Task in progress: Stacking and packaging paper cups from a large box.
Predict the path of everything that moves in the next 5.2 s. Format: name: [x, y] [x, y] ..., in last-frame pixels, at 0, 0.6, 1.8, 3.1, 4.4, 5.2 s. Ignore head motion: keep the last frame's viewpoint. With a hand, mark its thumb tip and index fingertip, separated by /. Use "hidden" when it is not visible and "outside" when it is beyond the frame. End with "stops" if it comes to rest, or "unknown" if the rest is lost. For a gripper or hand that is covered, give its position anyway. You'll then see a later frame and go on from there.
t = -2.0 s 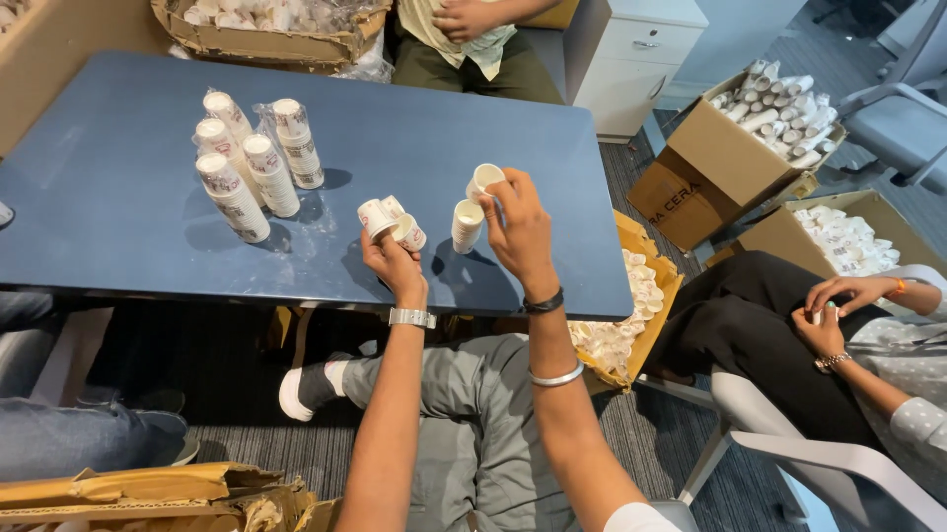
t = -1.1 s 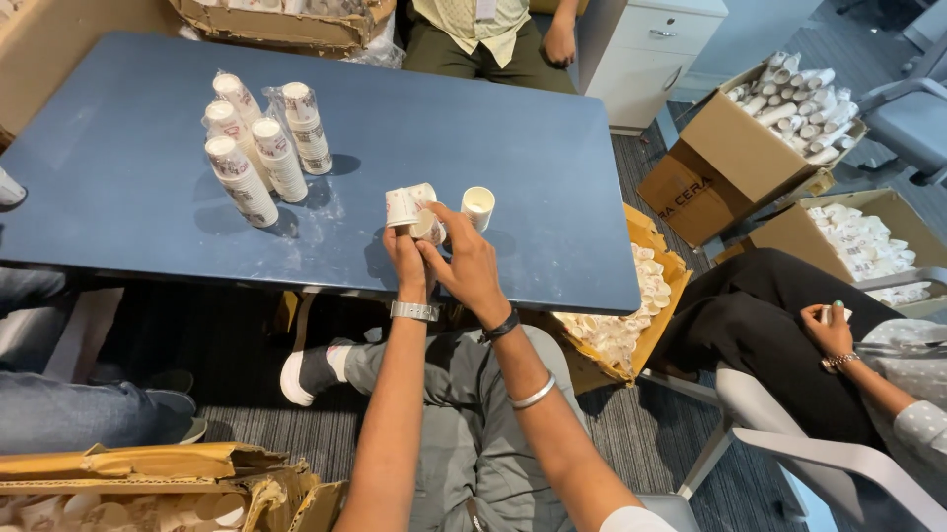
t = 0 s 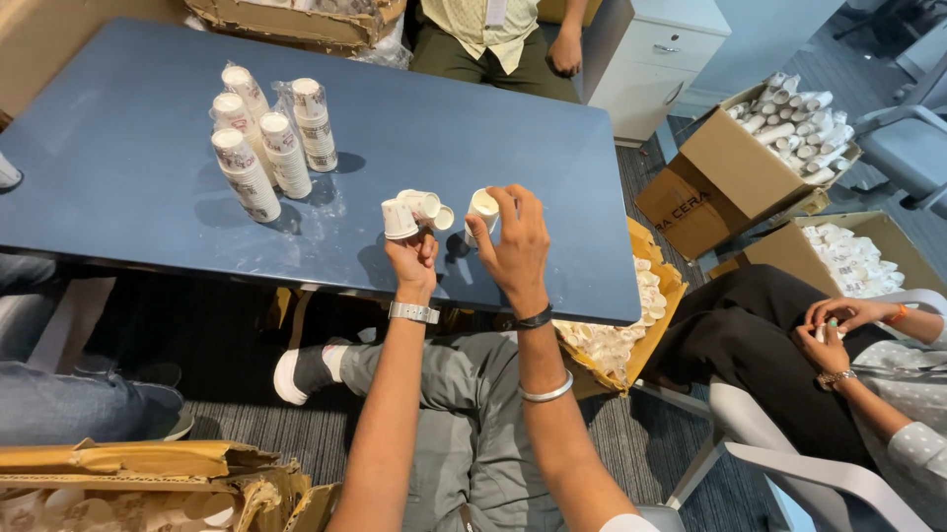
handful of white paper cups: [413, 213] [403, 213] [475, 260] [448, 248] stops
left hand: [395, 219]/[418, 212] [397, 220]/[415, 207] [465, 248]/[463, 245] [431, 210]/[468, 235] [422, 209]/[460, 242] [420, 209]/[458, 241]
right hand: [464, 217]/[487, 192] [461, 231]/[482, 212] [474, 275]/[478, 243] [516, 203]/[516, 198] [491, 221]/[488, 209] [457, 247]/[455, 243]

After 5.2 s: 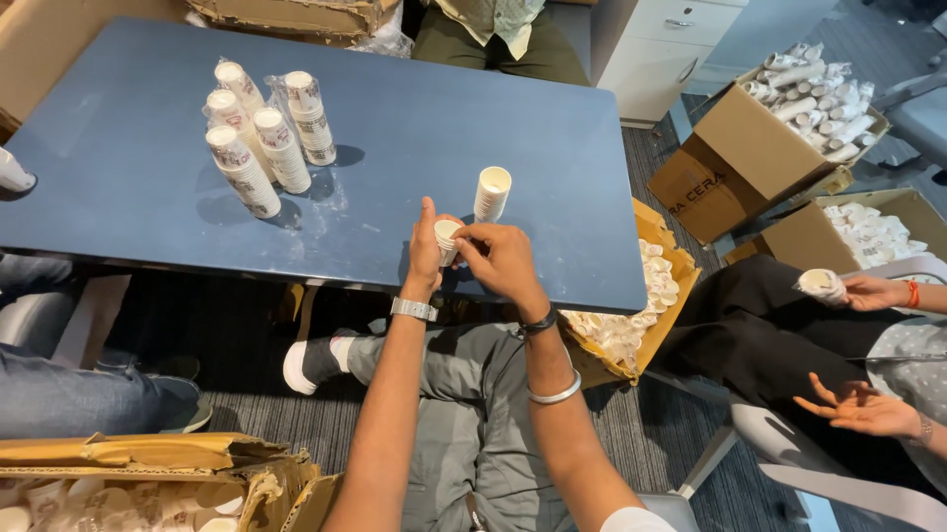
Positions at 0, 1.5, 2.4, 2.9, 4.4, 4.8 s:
tall stack of white paper cups: [491, 197] [491, 197] [491, 197] [491, 197] [491, 197] [503, 214]
left hand: [421, 200]/[460, 231] [419, 199]/[461, 234] [420, 199]/[460, 230] [419, 199]/[456, 218] [412, 205]/[448, 204] [501, 244]/[482, 211]
right hand: [458, 238]/[455, 233] [516, 174]/[513, 159] [493, 219]/[495, 212] [472, 236]/[471, 226] [497, 222]/[494, 209] [505, 203]/[509, 201]

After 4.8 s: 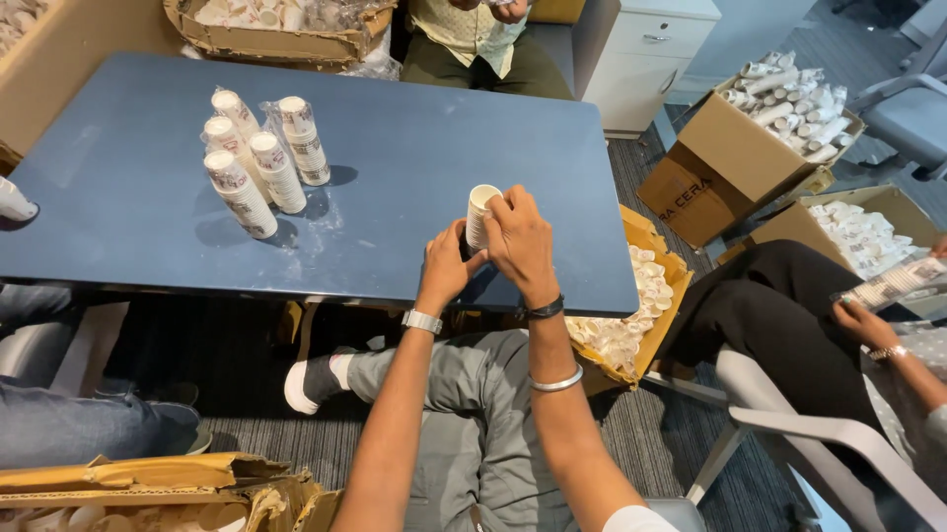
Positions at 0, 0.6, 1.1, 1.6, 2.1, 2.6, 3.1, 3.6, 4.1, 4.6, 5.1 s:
tall stack of white paper cups: [479, 217] [482, 230] [477, 238] [425, 317] [457, 329] [439, 327] [458, 327] [548, 299] [551, 227] [579, 232] [602, 251]
clear plastic sleeve: hidden hidden hidden hidden hidden hidden outside [388, 253] [511, 237] [488, 242] [426, 173]
left hand: [489, 253]/[469, 221] [452, 222]/[447, 205] [427, 212]/[440, 202] [439, 238]/[435, 234] [229, 307]/[208, 295] outside outside [361, 221]/[331, 187] [487, 229]/[475, 225] [455, 232]/[450, 238] [433, 192]/[425, 197]
right hand: [489, 212]/[494, 210] [523, 219]/[501, 211] [489, 247]/[472, 217] [493, 258]/[465, 223] [503, 255]/[487, 217] [498, 257]/[480, 221] [506, 265]/[489, 229] [560, 274]/[553, 239] [537, 225]/[542, 193] [577, 236]/[572, 213] [604, 256]/[602, 230]

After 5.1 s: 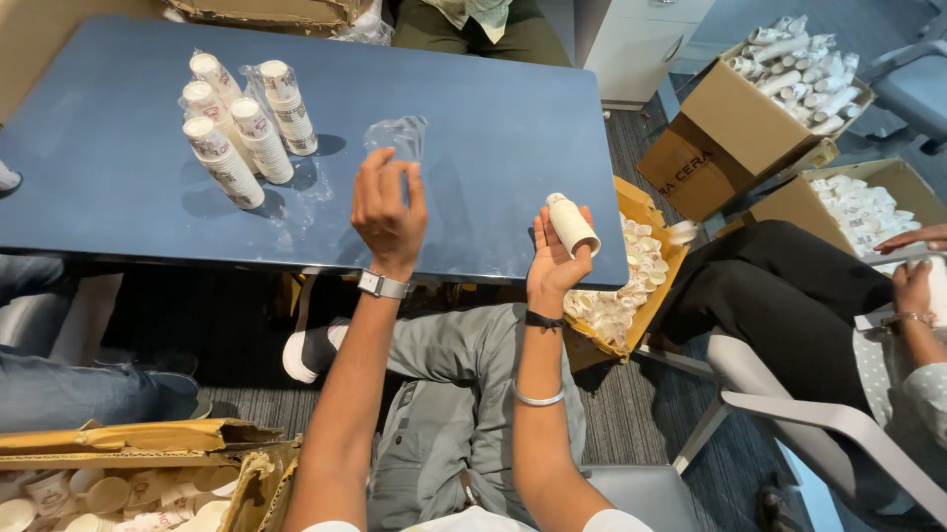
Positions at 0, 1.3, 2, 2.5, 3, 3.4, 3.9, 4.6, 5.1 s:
tall stack of white paper cups: [571, 226] [499, 256] [474, 258] [462, 253] [456, 249] [455, 243] [459, 243] [461, 240] [468, 259]
clear plastic sleeve: [397, 143] [436, 174] [421, 174] [431, 179] [437, 183] [437, 186] [438, 211] [465, 247] [475, 266]
left hand: [404, 164]/[396, 169] [463, 194]/[459, 189] [433, 193]/[427, 194] [423, 219]/[422, 211] [420, 221]/[420, 217] [430, 231]/[426, 229] [459, 258]/[453, 255] [508, 323]/[487, 297] [474, 269]/[457, 230]
right hand: [585, 233]/[585, 206] [536, 270]/[505, 230] [499, 280]/[478, 232] [478, 273]/[466, 227] [463, 273]/[463, 235] [466, 269]/[466, 234] [472, 262]/[478, 246] [487, 262]/[499, 259] [492, 272]/[495, 248]

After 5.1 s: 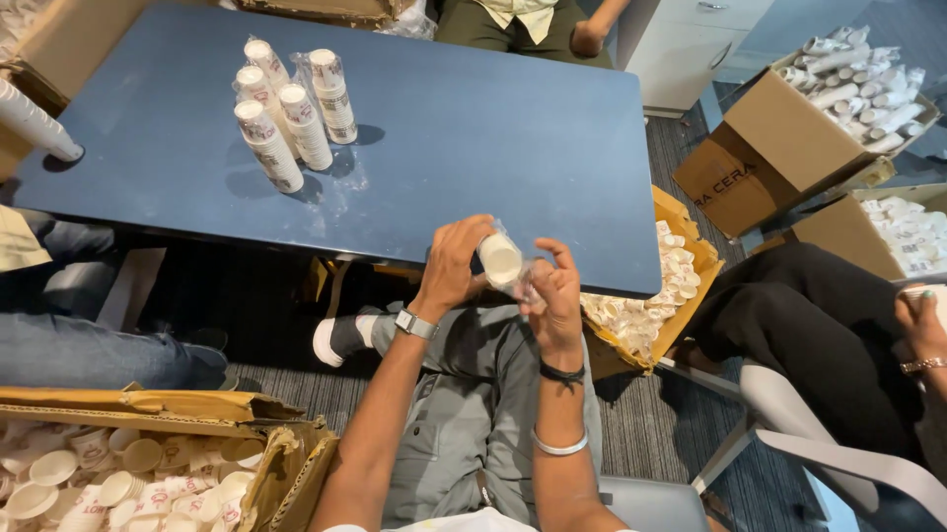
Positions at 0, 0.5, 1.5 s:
tall stack of white paper cups: [500, 259] [505, 278] [469, 286]
clear plastic sleeve: [506, 266] [517, 261] [471, 289]
left hand: [505, 269]/[491, 230] [511, 308]/[490, 247] [452, 253]/[467, 259]
right hand: [524, 273]/[528, 250] [496, 290]/[531, 260] [499, 283]/[500, 259]

